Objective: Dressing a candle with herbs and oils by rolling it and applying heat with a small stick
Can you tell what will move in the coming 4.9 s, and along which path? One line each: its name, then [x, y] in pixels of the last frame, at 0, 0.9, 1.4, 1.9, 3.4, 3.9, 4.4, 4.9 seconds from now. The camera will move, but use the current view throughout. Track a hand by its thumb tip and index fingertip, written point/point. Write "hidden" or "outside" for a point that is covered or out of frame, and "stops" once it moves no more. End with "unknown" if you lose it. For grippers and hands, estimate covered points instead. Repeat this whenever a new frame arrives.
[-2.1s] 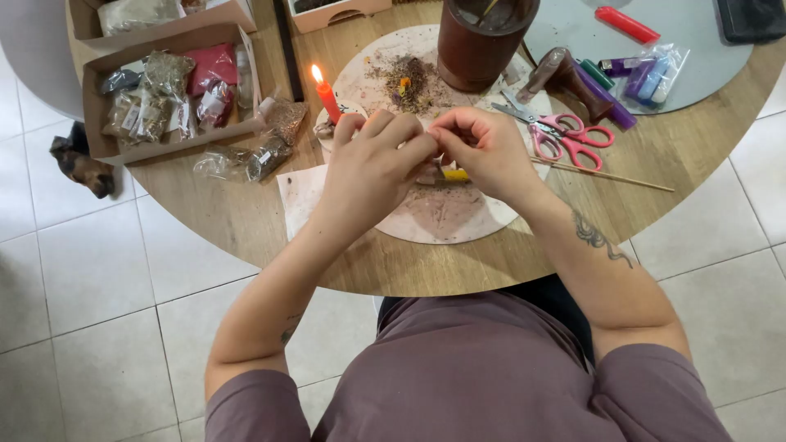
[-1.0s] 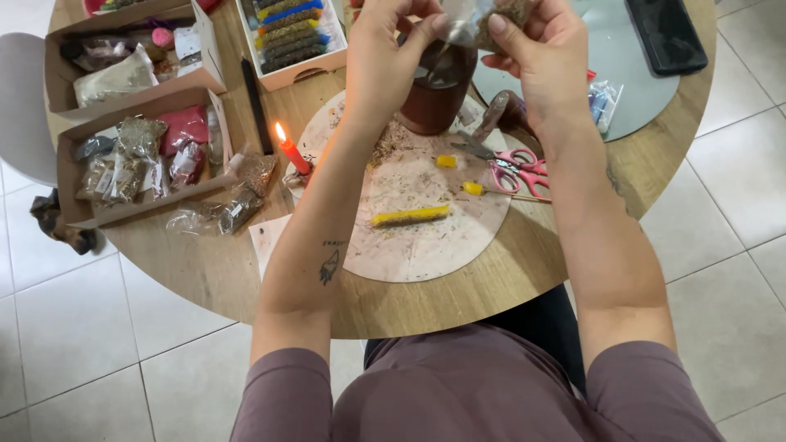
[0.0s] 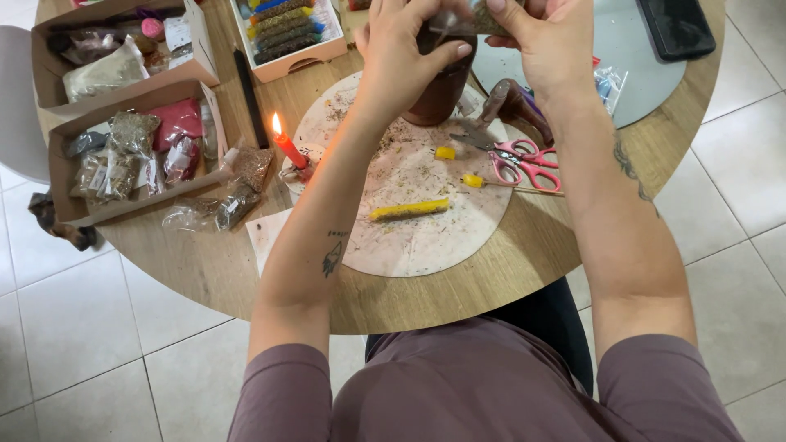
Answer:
small clear bag of green herbs: [479, 16] [486, 21] [492, 18] [526, 35] [403, 156] [391, 158] [400, 161] [405, 158]
left hand: [465, 49]/[462, 11] [451, 43]/[461, 38] [444, 44]/[454, 34] [461, 30]/[434, 54] [386, 139]/[366, 134] [390, 147]/[368, 139] [394, 152]/[378, 135] [393, 164]/[379, 137]
right hand: outside outside outside [539, 24]/[552, 18] [444, 135]/[423, 135] [396, 155]/[406, 146] [422, 135]/[421, 138] [419, 134]/[416, 136]

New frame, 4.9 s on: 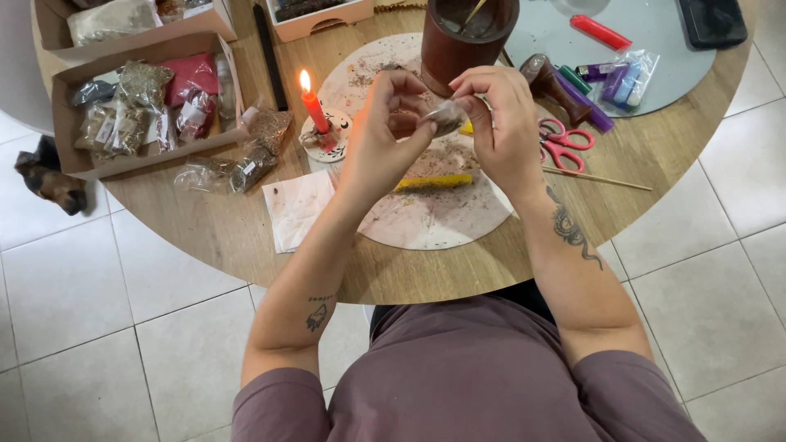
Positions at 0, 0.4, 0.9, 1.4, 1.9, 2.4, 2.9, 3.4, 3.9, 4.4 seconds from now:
small clear bag of green herbs: [445, 119] [438, 124] [433, 121] [433, 118] [436, 124] [436, 124] [448, 124] [441, 117] [430, 115] [428, 120]
left hand: [430, 126]/[420, 95] [452, 127]/[430, 107] [439, 117]/[423, 97] [430, 114]/[435, 103] [433, 120]/[438, 109] [431, 115]/[430, 102] [440, 117]/[450, 115] [439, 113]/[433, 115] [448, 126]/[438, 106] [447, 131]/[440, 106]
right hand: [465, 93]/[459, 96] [463, 95]/[459, 101] [436, 121]/[442, 90] [445, 103]/[448, 87] [447, 109]/[453, 100] [453, 104]/[454, 91] [456, 104]/[450, 89] [461, 115]/[450, 107] [452, 100]/[460, 80] [441, 106]/[449, 97]

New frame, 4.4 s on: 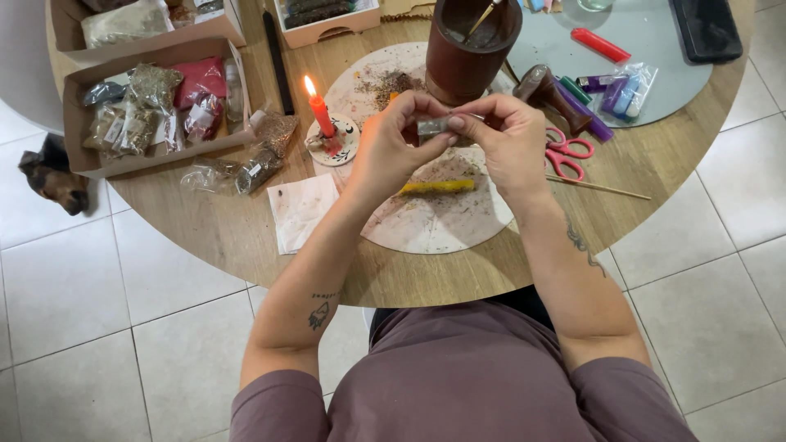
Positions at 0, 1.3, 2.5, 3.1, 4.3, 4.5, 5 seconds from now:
small clear bag of green herbs: [434, 126] [139, 106] [151, 107] stops
brown wooden mortar: [472, 48] [472, 48] [502, 81] [505, 85] [483, 63] [486, 60] [478, 30]
small gold spoon with white handle: [488, 11] [488, 11] [535, 80] [532, 105] [582, 118] [509, 156] [511, 168]
brown wooden pestle: [559, 98] [559, 98] [559, 98] [559, 98] [559, 98] [559, 98] [555, 83]
left hand: [452, 138]/[446, 113] [183, 102]/[95, 73] [507, 117]/[496, 26] [504, 123]/[501, 39] [492, 107]/[460, 10] [494, 105]/[464, 9] [496, 70]/outside
right hand: [446, 113]/[454, 104] [538, 100]/[525, 113] [570, 68]/[549, 75] [567, 108]/[538, 108] [588, 104]/[583, 112] [519, 154]/[522, 153] [547, 104]/[577, 97]

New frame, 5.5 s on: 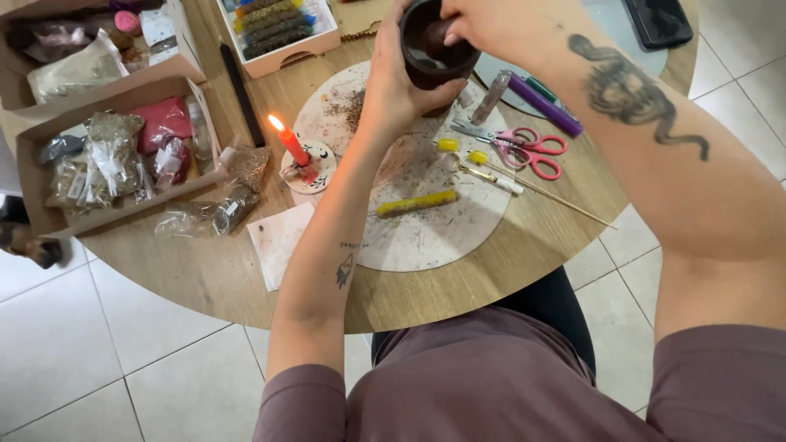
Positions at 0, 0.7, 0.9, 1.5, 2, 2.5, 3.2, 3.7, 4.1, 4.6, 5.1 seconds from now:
brown wooden mortar: [437, 49] [439, 50] [436, 58] [440, 54] [440, 57] [440, 56] [472, 102] [470, 108] [450, 89] [461, 108] [461, 111]
small gold spoon with white handle: [486, 177] [486, 177] [486, 177] [486, 177] [486, 177] [486, 177] [486, 177] [486, 177] [486, 177] [539, 153] [469, 139]
brown wooden pestle: [440, 33] [440, 41] [440, 46] [437, 41] [438, 44] [440, 45] [611, 66] [539, 75] [558, 76] stops
left hand: [462, 82]/[413, 1] [464, 81]/[413, 4] [458, 84]/[418, 22] [462, 82]/[414, 4] [463, 87]/[411, 9] [461, 90]/[420, 7] [476, 144]/[459, 55] [476, 148]/[459, 63] [462, 128]/[420, 48] [470, 145]/[442, 66] [464, 142]/[447, 74]
right hand: [449, 38]/[446, 20] [448, 65]/[446, 55] [453, 52]/[454, 42] [421, 48]/[441, 45] [442, 68]/[446, 50] [449, 41]/[461, 47] [600, 65]/[615, 53] [558, 98]/[542, 88] [506, 169]/[528, 168] [577, 150]/[561, 141] [482, 150]/[467, 138]

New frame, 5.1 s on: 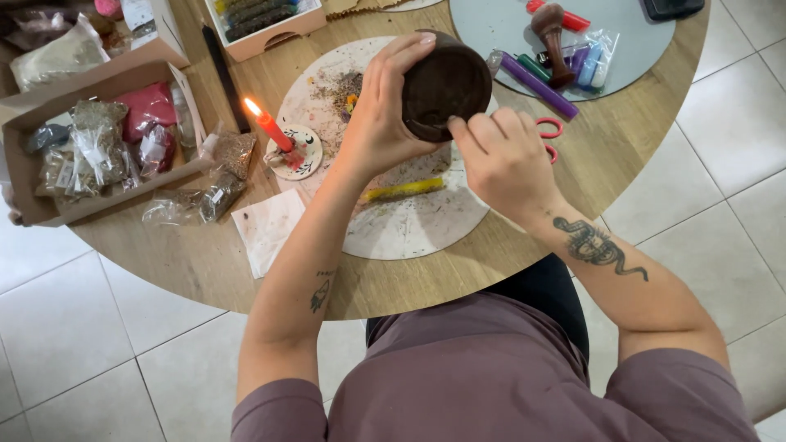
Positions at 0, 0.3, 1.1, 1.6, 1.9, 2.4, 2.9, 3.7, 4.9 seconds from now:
brown wooden mortar: [445, 88] [445, 87] [447, 88] [451, 89] [453, 89] [450, 72] [439, 40] [417, 87] [417, 87]
small gold spoon with white handle: [454, 118] [449, 117] [466, 95] [464, 106] [466, 113] [461, 103] [486, 38] [417, 170] [396, 177]
left hand: [451, 121]/[428, 47] [450, 122]/[428, 44] [457, 122]/[429, 45] [457, 125]/[433, 49] [462, 124]/[438, 50] [466, 110]/[424, 26] [458, 83]/outside [360, 209]/[354, 191] [363, 203]/[356, 191]
right hand: [468, 129]/[452, 117] [474, 123]/[453, 115] [473, 98]/[476, 102] [476, 106]/[476, 110] [491, 122]/[471, 112] [471, 101]/[456, 99] [500, 35]/[485, 41] [429, 164]/[421, 166] [414, 175]/[394, 170]

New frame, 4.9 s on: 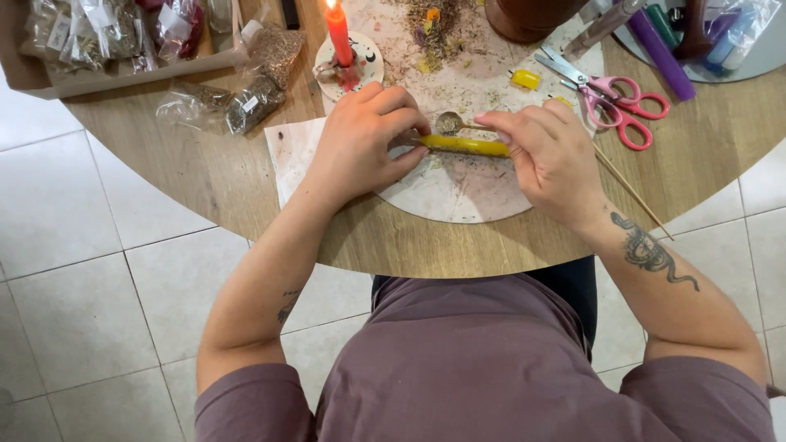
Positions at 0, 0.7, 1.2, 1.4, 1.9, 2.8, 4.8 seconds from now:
small gold spoon with white handle: [481, 126] [489, 129] [507, 133] [511, 135] [525, 133] [544, 136] hidden
right hand: [504, 130]/[480, 118] [515, 133]/[488, 124] [536, 136]/[508, 130] [537, 142]/[512, 134] [551, 141]/[525, 126] [572, 146]/[548, 127] unknown

